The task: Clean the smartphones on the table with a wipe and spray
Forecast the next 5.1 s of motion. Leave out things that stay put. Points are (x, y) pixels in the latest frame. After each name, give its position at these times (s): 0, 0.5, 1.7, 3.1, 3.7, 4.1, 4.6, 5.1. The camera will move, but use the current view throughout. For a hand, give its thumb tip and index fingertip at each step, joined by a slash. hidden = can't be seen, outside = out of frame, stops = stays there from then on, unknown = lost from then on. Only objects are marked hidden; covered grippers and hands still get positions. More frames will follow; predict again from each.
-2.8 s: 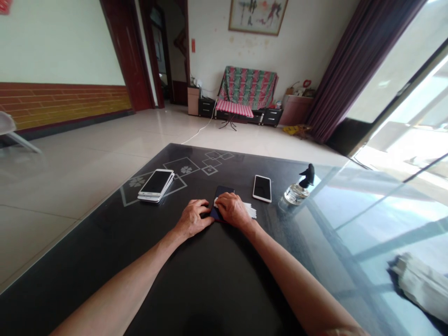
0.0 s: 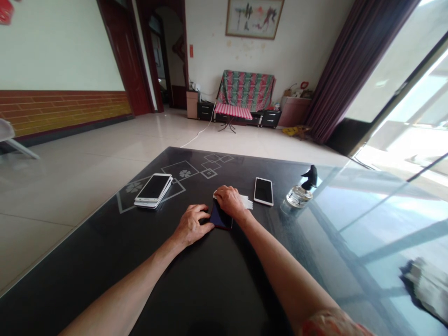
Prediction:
white wipe: (241, 201) (247, 200) (247, 197) (252, 205) (259, 214) (260, 216) (261, 221) (258, 203)
right hand: (216, 195)/(214, 197) (222, 194)/(220, 196) (224, 189)/(221, 191) (232, 191)/(228, 193) (232, 203)/(229, 204) (233, 208)/(228, 210) (232, 219)/(227, 220) (235, 195)/(230, 195)

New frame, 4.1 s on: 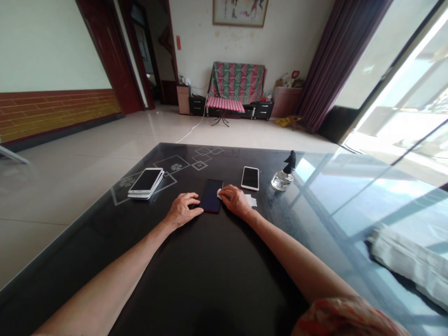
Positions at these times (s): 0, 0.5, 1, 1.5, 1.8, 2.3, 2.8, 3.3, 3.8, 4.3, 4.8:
white wipe: (246, 199) (245, 202) (245, 188) (245, 205) (245, 208) (243, 208) (230, 203) (240, 206) (235, 207) (236, 206) (242, 204)
right hand: (221, 194)/(217, 196) (220, 203)/(215, 205) (223, 182)/(219, 184) (220, 204)/(215, 205) (220, 208)/(215, 209) (218, 209)/(213, 209) (202, 207)/(198, 208) (216, 207)/(211, 209) (210, 211)/(205, 212) (211, 206)/(206, 208) (218, 201)/(214, 202)

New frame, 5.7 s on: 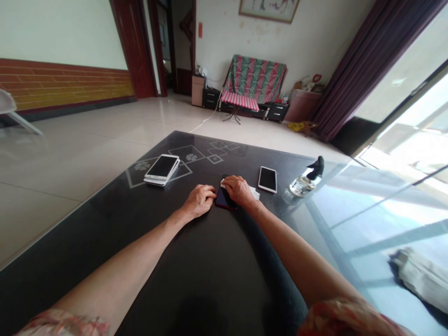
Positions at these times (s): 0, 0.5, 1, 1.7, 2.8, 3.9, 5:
white wipe: (249, 191) (249, 196) (248, 186) (253, 196) (258, 187) (253, 188) (264, 195)
left hand: (210, 197)/(217, 199) (211, 199)/(217, 199) (217, 203)/(217, 200) stops
right hand: (226, 184)/(220, 185) (225, 191)/(218, 192) (228, 175)/(222, 176) (230, 189)/(223, 190) (237, 178)/(231, 179) (229, 180)/(224, 182) (242, 188)/(235, 188)

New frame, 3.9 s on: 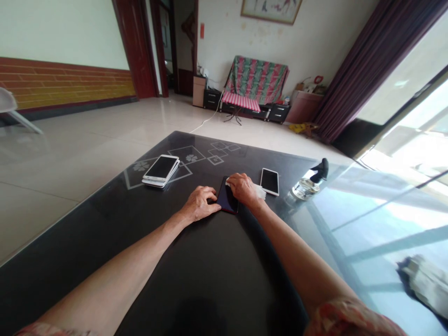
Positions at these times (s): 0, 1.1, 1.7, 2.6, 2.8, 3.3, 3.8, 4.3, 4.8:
white wipe: (255, 190) (266, 198) (266, 198) (255, 199) (266, 200) (258, 194) (258, 192) (255, 190) (262, 193)
right hand: (230, 182)/(225, 184) (244, 190)/(236, 190) (242, 191)/(236, 191) (232, 202)/(228, 203) (242, 192)/(237, 193) (234, 189)/(227, 185) (233, 185)/(229, 180) (231, 185)/(226, 180) (236, 185)/(234, 180)

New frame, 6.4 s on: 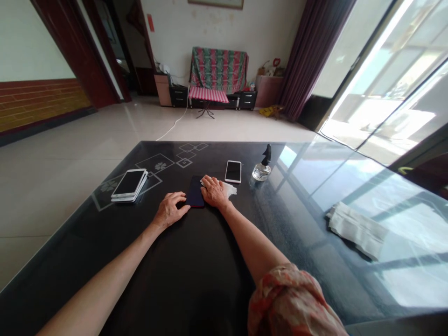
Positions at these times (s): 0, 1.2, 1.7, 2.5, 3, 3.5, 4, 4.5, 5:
white wipe: (225, 189) (222, 196) (214, 181) (214, 202) (213, 184) (214, 190) (216, 204) (221, 187) (213, 185)
right hand: (202, 188)/(201, 179) (198, 203)/(193, 195) (193, 183)/(191, 176) (190, 207)/(185, 199) (193, 185)/(189, 180) (193, 193)/(190, 185) (193, 210)/(187, 201) (201, 186)/(197, 180) (192, 185)/(189, 179)

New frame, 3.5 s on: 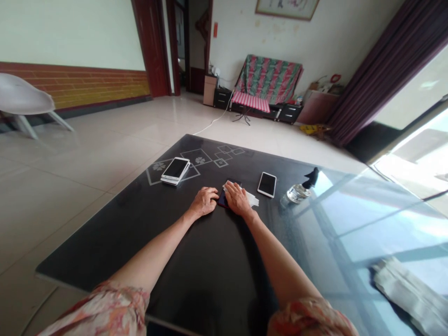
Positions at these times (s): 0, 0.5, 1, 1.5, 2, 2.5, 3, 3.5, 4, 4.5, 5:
white wipe: (246, 197) (247, 210) (254, 196) (246, 191) (245, 204) (257, 209) (256, 207) (258, 208) (253, 198) (255, 197) (255, 211)
left hand: (212, 200)/(219, 199) (213, 199)/(219, 198) (219, 204)/(221, 198) (219, 203)/(221, 198) (211, 201)/(220, 195) (212, 201)/(220, 196) (215, 202)/(224, 195) (218, 205)/(225, 190) (219, 204)/(221, 196) stops
right hand: (226, 193)/(224, 185) (225, 209)/(221, 199) (234, 189)/(231, 183) (227, 186)/(224, 180) (224, 205)/(219, 196) (236, 202)/(234, 193) (242, 205)/(240, 194) (241, 203)/(237, 194) (236, 193)/(232, 188) (238, 190)/(234, 185) (235, 207)/(231, 198)

